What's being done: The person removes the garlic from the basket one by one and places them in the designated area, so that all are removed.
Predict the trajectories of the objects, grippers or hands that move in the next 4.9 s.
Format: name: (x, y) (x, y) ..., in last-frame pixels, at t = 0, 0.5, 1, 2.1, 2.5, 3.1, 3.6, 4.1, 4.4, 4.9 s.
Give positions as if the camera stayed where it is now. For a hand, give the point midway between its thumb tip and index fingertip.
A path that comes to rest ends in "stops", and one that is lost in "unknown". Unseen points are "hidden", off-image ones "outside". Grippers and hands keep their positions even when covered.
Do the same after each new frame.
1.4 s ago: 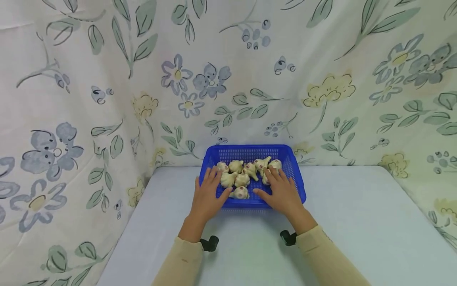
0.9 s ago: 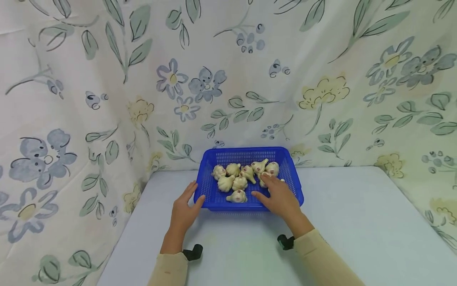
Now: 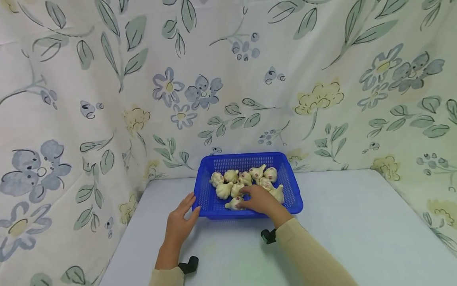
white garlic bulb: (236, 203) (234, 204) (234, 204) (230, 194) (230, 192) (234, 186) (260, 175) (303, 164) (314, 174) (316, 185)
right hand: (237, 200) (233, 204) (235, 205) (231, 195) (231, 193) (236, 185) (265, 173) (308, 163) (320, 173) (321, 186)

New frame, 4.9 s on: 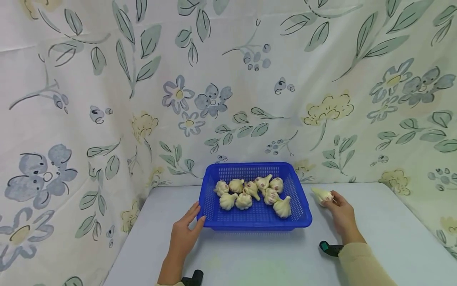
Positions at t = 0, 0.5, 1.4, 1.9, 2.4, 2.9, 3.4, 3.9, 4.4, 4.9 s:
white garlic bulb: (283, 208) (283, 208) (283, 208) (283, 208) (283, 208) (283, 208) (283, 208) (283, 208) (278, 205) (273, 213)
right hand: (329, 197) (324, 192) (323, 191) (323, 191) (323, 191) (325, 191) (328, 182) (282, 190) (274, 207) (271, 215)

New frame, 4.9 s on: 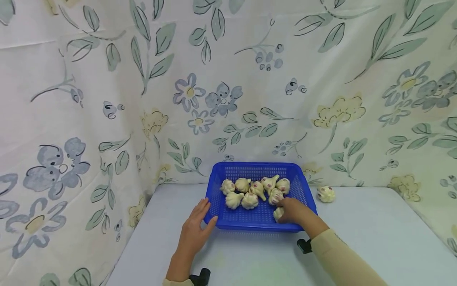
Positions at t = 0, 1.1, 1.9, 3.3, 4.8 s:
white garlic bulb: (279, 214) (273, 208) (273, 206) (303, 182) hidden
right hand: (278, 216) (269, 207) (268, 205) (301, 180) unknown

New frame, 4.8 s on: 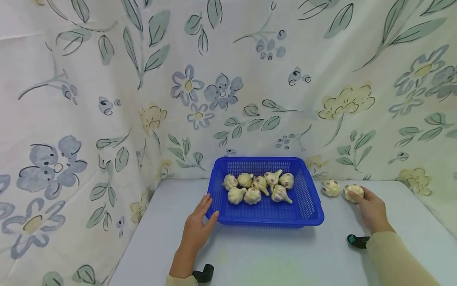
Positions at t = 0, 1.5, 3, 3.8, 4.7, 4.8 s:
white garlic bulb: (280, 194) (280, 194) (280, 194) (278, 195) (277, 203) (277, 203)

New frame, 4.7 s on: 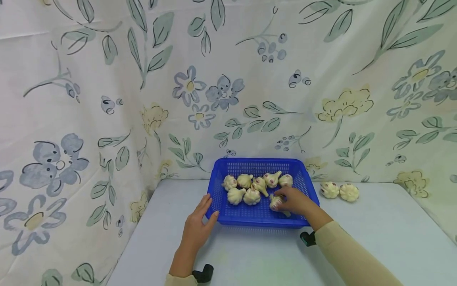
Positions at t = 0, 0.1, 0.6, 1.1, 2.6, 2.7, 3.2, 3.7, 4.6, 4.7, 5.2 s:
white garlic bulb: (277, 203) (277, 203) (276, 206) (278, 209) (275, 207) (275, 207) (275, 205) (276, 189) (335, 180) (346, 186) (379, 209)
right hand: (274, 202) (274, 202) (274, 206) (276, 204) (272, 208) (272, 208) (272, 206) (275, 189) (337, 177) (351, 183) (382, 206)

